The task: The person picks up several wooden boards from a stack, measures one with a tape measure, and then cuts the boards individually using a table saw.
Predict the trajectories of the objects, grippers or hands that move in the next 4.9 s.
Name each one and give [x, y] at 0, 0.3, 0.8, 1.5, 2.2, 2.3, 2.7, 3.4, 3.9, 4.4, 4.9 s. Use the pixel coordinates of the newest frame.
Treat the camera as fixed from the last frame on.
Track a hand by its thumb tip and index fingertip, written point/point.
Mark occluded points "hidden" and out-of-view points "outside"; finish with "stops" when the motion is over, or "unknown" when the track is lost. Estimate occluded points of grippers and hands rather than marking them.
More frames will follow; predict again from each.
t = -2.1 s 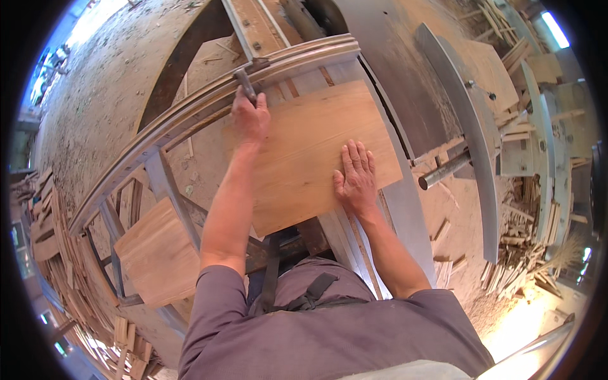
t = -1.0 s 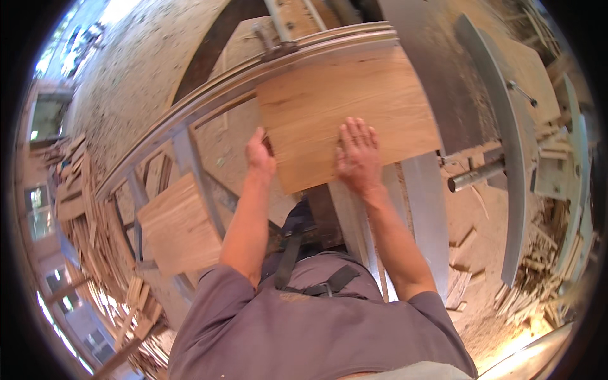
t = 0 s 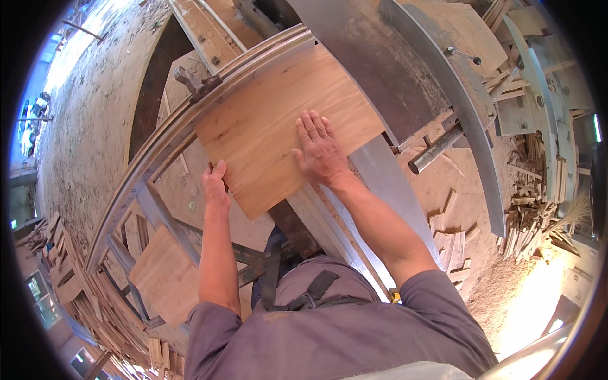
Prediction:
light wooden board with dark knots: [285, 128] [279, 122] [274, 106] [268, 111] [268, 112] [268, 112] [268, 112] [269, 117] [275, 124] [250, 201] [391, 114]
metal sliding saw table with crosscut fence: [351, 204] [351, 204] [329, 180] [327, 184] [333, 189] [333, 187] [333, 184] [336, 189] [343, 202] [354, 219] [354, 219]
metal flip stop: [192, 84] [192, 84] [192, 84] [192, 84] [192, 84] [192, 84] [192, 84] [192, 84] [192, 84] [187, 87] [182, 91]
left hand: [220, 160]/[221, 157] [164, 125]/[153, 124] [167, 97]/[165, 103] [165, 100]/[165, 105] [162, 102]/[161, 107] [162, 101]/[161, 107] [163, 99]/[162, 104] [171, 101]/[167, 102] [246, 176]/[248, 171] [207, 265]/[201, 239] [183, 66]/[164, 59]
right hand: [298, 151]/[302, 119] [291, 145]/[296, 114] [283, 130]/[290, 99] [287, 129]/[291, 98] unknown

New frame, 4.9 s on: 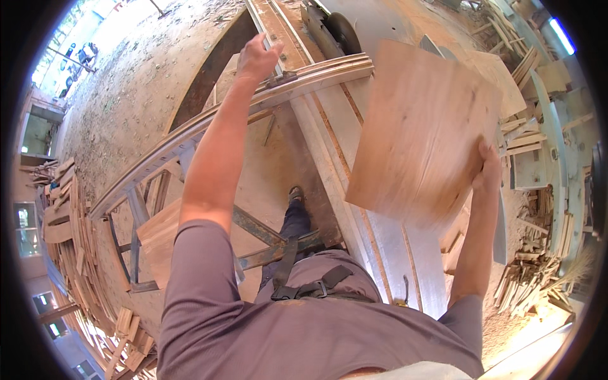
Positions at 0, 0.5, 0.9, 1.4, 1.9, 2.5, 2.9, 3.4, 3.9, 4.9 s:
light wooden board with dark knots: [426, 131] [394, 151] [373, 141] [359, 136] [356, 134] [358, 136] [349, 122] [338, 97] [322, 71] [326, 83]
metal sliding saw table with crosscut fence: [380, 223] [380, 223] [380, 223] [380, 223] [380, 223] [378, 211] [375, 195] [361, 157] [338, 114] [347, 124]
metal flip stop: [275, 63] [268, 73] [275, 101] [270, 107] [263, 111] [255, 73] stops
left hand: [283, 44]/[265, 34] [274, 65]/[264, 52] [286, 92]/[281, 79] [289, 79]/[289, 78] [290, 76]/[289, 78] [249, 84]/[244, 92] [246, 73]/[240, 82] [239, 51]/[233, 61] [236, 29]/[230, 40] [241, 36]/[235, 46]
right hand: [482, 142]/[477, 135] [438, 170]/[436, 167] [418, 157]/[419, 155] [398, 152]/[396, 153] [392, 153]/[396, 174] [358, 151]/[364, 134] [347, 140]/[356, 119] [330, 104]/[340, 86] [313, 68]/[323, 53] [322, 80]/[331, 63]

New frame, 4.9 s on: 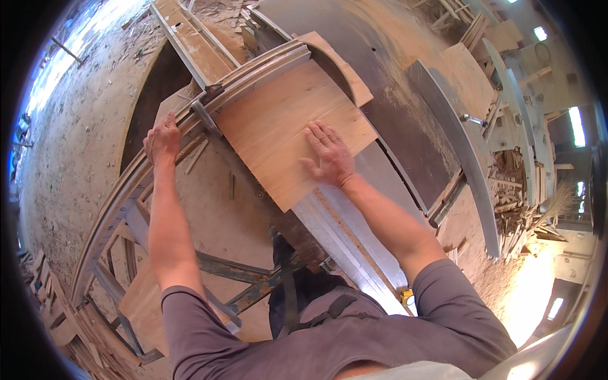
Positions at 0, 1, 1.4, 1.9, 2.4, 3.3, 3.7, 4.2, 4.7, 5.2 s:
light wooden board with dark knots: [293, 131] [368, 240] [371, 286] [418, 332] [430, 348] [445, 328] stops
yellow tape measure: [406, 295] [406, 295] [406, 295] [406, 295] [406, 295] [406, 295] [405, 298] [405, 301] [421, 338] [417, 342]
metal sliding saw table with crosscut fence: [351, 214] [402, 284] [402, 284] [402, 284] [402, 284] [402, 284] [400, 303] [434, 330] stops
left hand: [171, 113]/[167, 123] [320, 265]/[288, 249] [320, 292]/[326, 290] [389, 312]/[383, 298] [437, 334]/[432, 329] [443, 315]/[436, 308] [421, 305]/[424, 297] [434, 318]/[429, 315] [441, 350]/[444, 345] [436, 349]/[438, 347]
right hand: [306, 159]/[310, 130] [399, 250]/[416, 237] [396, 302]/[413, 293] [413, 334]/[408, 332] [417, 364]/[414, 361] [448, 356]/[450, 358] [452, 352]/[453, 351] [435, 355]/[443, 350] [441, 350]/[440, 344] [440, 349]/[437, 347]

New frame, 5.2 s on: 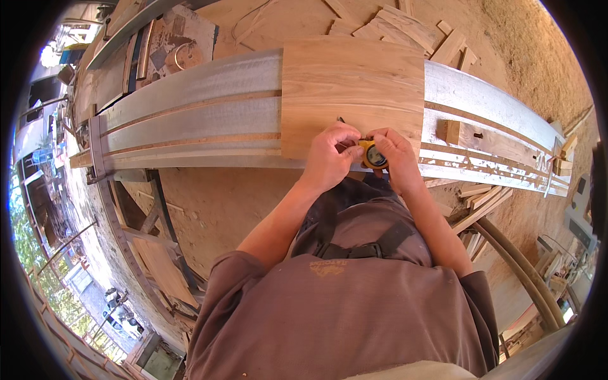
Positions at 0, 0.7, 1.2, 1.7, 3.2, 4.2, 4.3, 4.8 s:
light wooden board with dark knots: [352, 97] [352, 97] [352, 97] [352, 97] [354, 100] [527, 119] [527, 120] [525, 113]
yellow tape measure: [373, 155] [416, 139] [438, 108] [433, 108] [427, 111] [563, 193] [560, 192] [557, 179]
left hand: [361, 146]/[360, 139] [298, 115]/[298, 89] [278, 87]/[264, 72] [268, 90]/[257, 86] [268, 90]/[257, 86] [538, 146]/[529, 117] [532, 143]/[527, 124] [524, 133]/[519, 115]
right hand: [376, 139]/[369, 139] [411, 140]/[410, 134] [436, 104]/[430, 106] [431, 103]/[427, 107] [419, 109]/[413, 108] [573, 182]/[573, 174] [570, 180]/[570, 174] [567, 169]/[566, 162]

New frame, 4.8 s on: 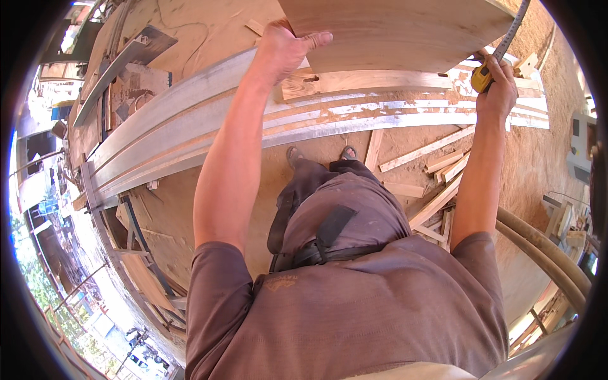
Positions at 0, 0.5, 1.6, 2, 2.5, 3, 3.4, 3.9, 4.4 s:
light wooden board with dark knots: [391, 28] [377, 24] [354, 20] [387, 26] [406, 19] [283, 45] [200, 133] [193, 139] [191, 145]
yellow tape measure: [483, 78] [474, 75] [458, 69] [473, 75] [475, 77] [375, 34] [223, 82] [218, 118] [195, 113]
left hand: [333, 39]/[325, 28] [324, 37]/[312, 29] [312, 44]/[300, 41] [333, 39]/[326, 29] [341, 42]/[330, 33] [219, 106]/[218, 94] [187, 164]/[190, 158] [184, 170]/[185, 164] [185, 190]/[176, 192]
right hand: [491, 58]/[486, 51] [480, 50]/[475, 50] [476, 52]/[470, 47] [478, 53]/[473, 47] [482, 55]/[478, 50] [363, 0]/outside [205, 74]/[206, 75] [211, 122]/[217, 120] [190, 119]/[193, 116]

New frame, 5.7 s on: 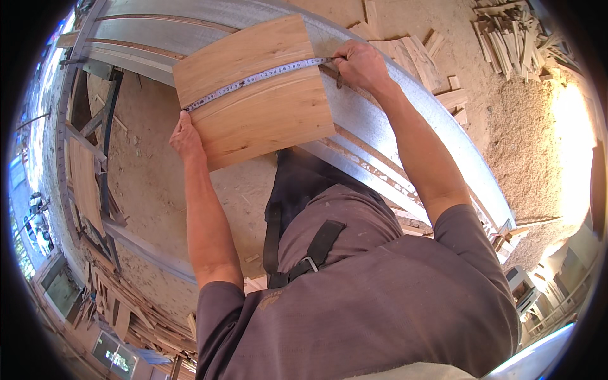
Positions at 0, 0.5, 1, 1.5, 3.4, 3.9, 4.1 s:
light wooden board with dark knots: [255, 93] [254, 92] [255, 92] [255, 93] outside stops
yellow tape measure: [340, 62] [340, 60] [340, 61] [340, 61] [313, 45] hidden hidden
left hand: [184, 111]/[189, 114] [184, 111]/[188, 113] [185, 111]/[187, 112] [185, 112]/[193, 119] [162, 202]/[165, 196] [123, 205]/[125, 200] [108, 204]/[111, 199]
right hand: [341, 59]/[336, 58] [341, 60]/[336, 59] [342, 60]/[336, 59] [343, 60]/[338, 60] [311, 52]/[307, 40] [127, 90]/[119, 90] [119, 127]/[115, 129]

